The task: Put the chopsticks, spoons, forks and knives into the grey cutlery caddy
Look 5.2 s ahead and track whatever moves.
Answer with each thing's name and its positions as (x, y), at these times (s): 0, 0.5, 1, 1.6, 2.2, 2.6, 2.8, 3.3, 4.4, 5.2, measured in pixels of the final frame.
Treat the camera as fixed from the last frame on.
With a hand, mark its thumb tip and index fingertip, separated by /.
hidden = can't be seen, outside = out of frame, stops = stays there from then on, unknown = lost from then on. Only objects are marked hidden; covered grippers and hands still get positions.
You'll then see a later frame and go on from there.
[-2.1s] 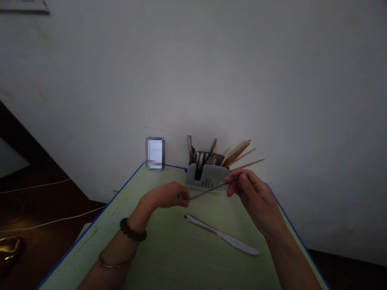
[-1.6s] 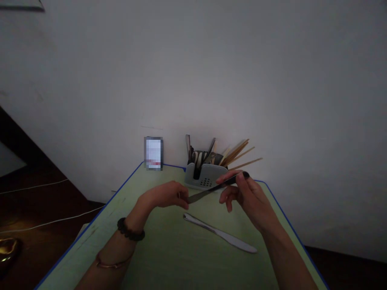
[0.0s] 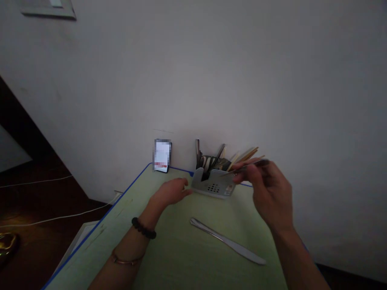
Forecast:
silver table knife: (243, 168) (211, 149) (205, 164) (209, 150) (206, 166) (205, 166) (204, 167) hidden hidden hidden
silver table knife: (227, 241) (227, 241) (227, 241) (227, 241) (227, 241) (227, 241) (227, 241) (227, 241) (231, 237) (252, 194)
left hand: (192, 190)/(188, 187) (198, 184)/(199, 166) (198, 185)/(200, 168) (198, 187)/(199, 168) (198, 189)/(200, 168) (198, 189)/(199, 168) (198, 189)/(199, 168) (197, 193)/(200, 174) (192, 214)/(193, 203) (221, 213)/(222, 211)
right hand: (248, 163)/(242, 165) (214, 131)/(214, 130) (204, 149)/(203, 148) (213, 131)/(211, 130) (203, 154)/(203, 153) (201, 156)/(201, 155) (201, 162)/(201, 160) (216, 173)/(212, 168) (223, 222)/(218, 220) (282, 172)/(270, 192)

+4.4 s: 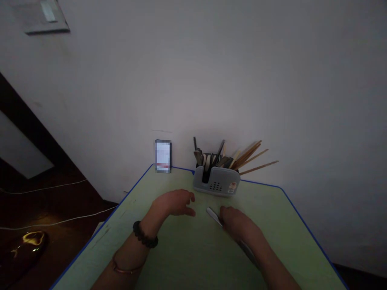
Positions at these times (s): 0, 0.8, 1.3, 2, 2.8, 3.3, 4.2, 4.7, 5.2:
silver table knife: (235, 236) (256, 191) (245, 189) (249, 193) (247, 193) (240, 186) (242, 189) (229, 139) (207, 155)
left hand: (192, 213)/(194, 202) (219, 211)/(221, 209) (210, 199)/(202, 199) (209, 193)/(212, 198) (207, 197)/(208, 204) (207, 194)/(193, 194) (208, 196)/(203, 198) (200, 154)/(197, 145) (203, 156)/(201, 152)
right hand: (225, 220)/(220, 218) (283, 165)/(270, 187) (262, 173)/(251, 184) (259, 181)/(253, 187) (258, 180)/(253, 188) (254, 185)/(251, 181) (264, 180)/(250, 185) (231, 134)/(226, 140) (205, 157)/(210, 158)

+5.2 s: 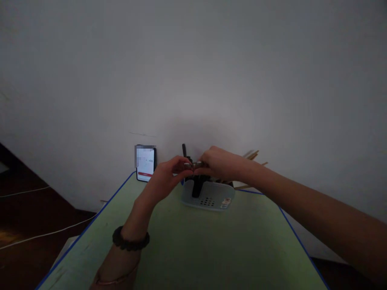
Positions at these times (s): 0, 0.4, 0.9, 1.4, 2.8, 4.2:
left hand: (193, 171)/(192, 165) (191, 175)/(191, 173) (190, 169)/(189, 165) (193, 174)/(189, 152) (195, 177)/(194, 164) (193, 183)/(189, 159)
right hand: (196, 172)/(202, 172) (194, 174)/(201, 177) (199, 164)/(208, 167) (197, 173)/(204, 172) (206, 176)/(208, 179) (227, 207)/(224, 191)

